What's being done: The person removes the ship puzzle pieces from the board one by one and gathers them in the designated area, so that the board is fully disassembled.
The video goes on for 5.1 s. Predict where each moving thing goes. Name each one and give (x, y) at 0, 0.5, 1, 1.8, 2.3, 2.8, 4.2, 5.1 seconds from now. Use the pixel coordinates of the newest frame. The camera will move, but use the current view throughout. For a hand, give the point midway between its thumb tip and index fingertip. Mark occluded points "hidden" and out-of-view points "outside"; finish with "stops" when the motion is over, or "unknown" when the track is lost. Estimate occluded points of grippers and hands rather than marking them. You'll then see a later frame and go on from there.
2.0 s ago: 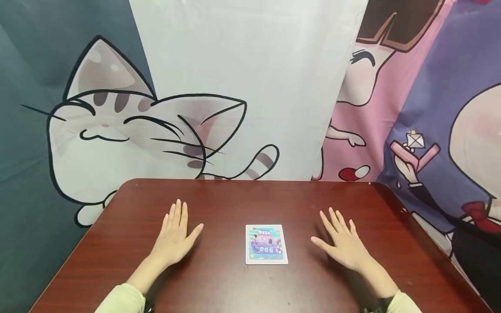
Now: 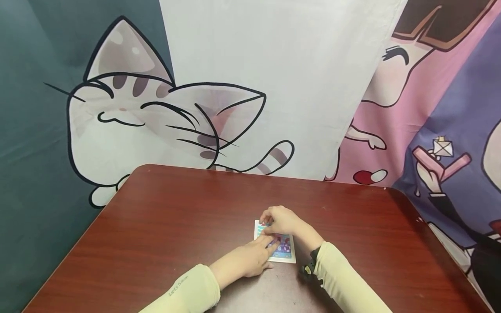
teal and pink corner puzzle piece: (261, 229) (261, 228) (261, 228) (261, 226) (261, 227) (261, 226) (263, 225) (294, 216)
right hand: (261, 230) (263, 230) (262, 230) (262, 229) (261, 228) (261, 228) (261, 228) (293, 218)

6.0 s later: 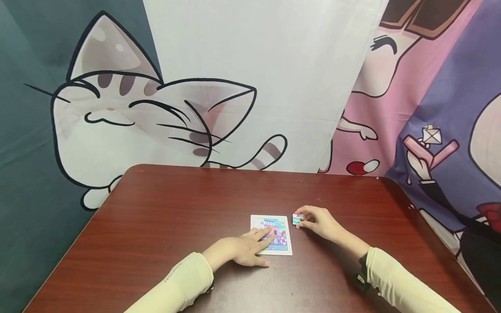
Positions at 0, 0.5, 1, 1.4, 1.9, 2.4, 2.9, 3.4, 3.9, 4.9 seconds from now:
right hand: (296, 221) (296, 221) (296, 222) (296, 223) (297, 221) (293, 216) (278, 217) (263, 221) stops

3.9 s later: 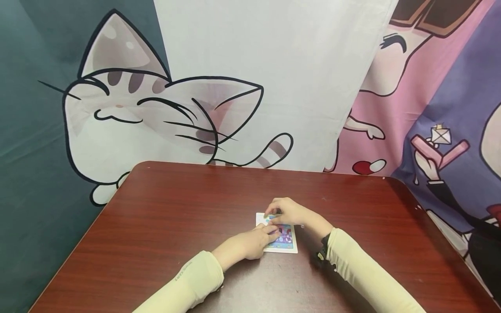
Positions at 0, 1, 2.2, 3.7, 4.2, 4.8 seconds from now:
blue lettered edge puzzle piece: (273, 218) (275, 219) (275, 217) (277, 214) (286, 216) (301, 220)
left hand: (271, 244) (277, 243) (284, 248) stops
right hand: (267, 222) (269, 222) (269, 222) (275, 214) (284, 216) (299, 221)

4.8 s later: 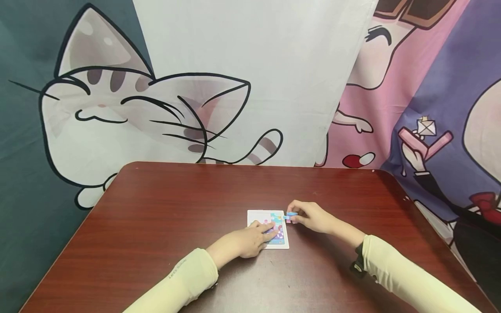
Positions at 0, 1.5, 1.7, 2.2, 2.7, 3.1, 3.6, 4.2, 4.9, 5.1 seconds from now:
blue lettered edge puzzle piece: (291, 217) (307, 215) (307, 214) (306, 214) (306, 215) (307, 215) (306, 215) (307, 215) hidden hidden
right hand: (290, 218) (306, 216) (306, 215) (306, 215) (306, 215) (307, 214) (306, 212) (299, 204) (278, 216) (276, 218)

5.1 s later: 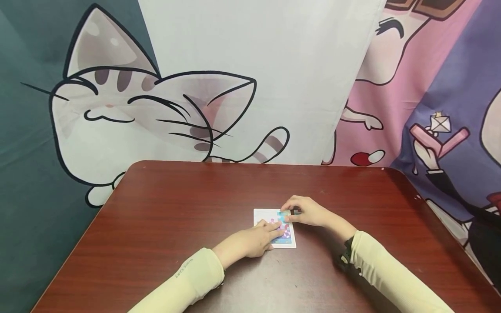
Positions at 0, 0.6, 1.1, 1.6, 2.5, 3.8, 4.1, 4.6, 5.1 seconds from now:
light blue corner puzzle piece: (283, 216) (284, 217) (283, 216) (283, 216) (282, 215) (299, 211) (308, 212) (321, 214) (329, 216)
left hand: (279, 242) (274, 243) (267, 247) stops
right hand: (282, 217) (282, 221) (282, 221) (281, 221) (279, 217) (296, 212) (306, 213) (318, 215) (327, 218)

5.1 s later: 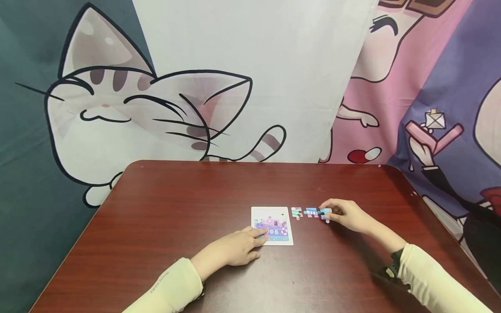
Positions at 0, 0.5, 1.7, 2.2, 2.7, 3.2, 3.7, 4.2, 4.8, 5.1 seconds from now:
right hand: (323, 215) (327, 213) (327, 213) (327, 213) (328, 210) (320, 206) (301, 204) (281, 210) (265, 213) (263, 217)

